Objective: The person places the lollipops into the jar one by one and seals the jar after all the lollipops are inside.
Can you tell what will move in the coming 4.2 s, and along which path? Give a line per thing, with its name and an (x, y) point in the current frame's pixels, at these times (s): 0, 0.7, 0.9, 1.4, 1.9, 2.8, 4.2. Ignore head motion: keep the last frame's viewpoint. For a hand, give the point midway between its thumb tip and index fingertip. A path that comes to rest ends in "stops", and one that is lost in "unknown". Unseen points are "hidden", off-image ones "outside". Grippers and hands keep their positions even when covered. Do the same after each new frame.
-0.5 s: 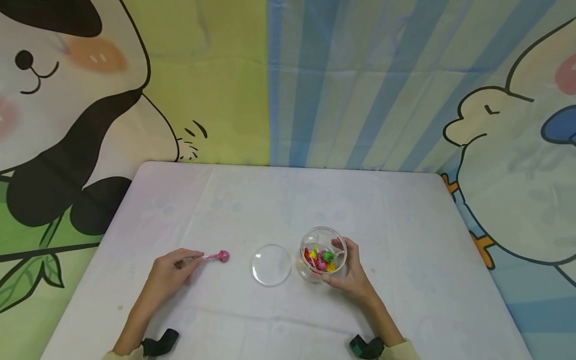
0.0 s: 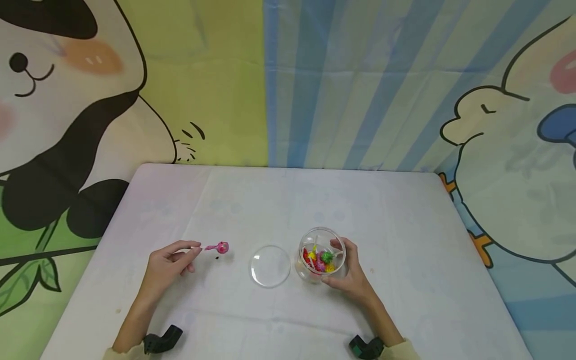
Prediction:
pink lollipop: (221, 247) (260, 252) (280, 250) (314, 248) (320, 255) stops
left hand: (196, 249) (233, 246) (256, 244) (306, 242) (318, 246) (296, 235) (264, 271)

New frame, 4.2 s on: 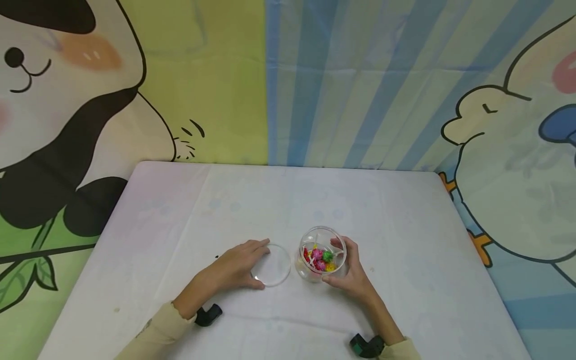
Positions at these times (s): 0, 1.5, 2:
clear round jar lid: (271, 265) (323, 248) (325, 248)
left hand: (264, 271) (313, 254) (312, 241)

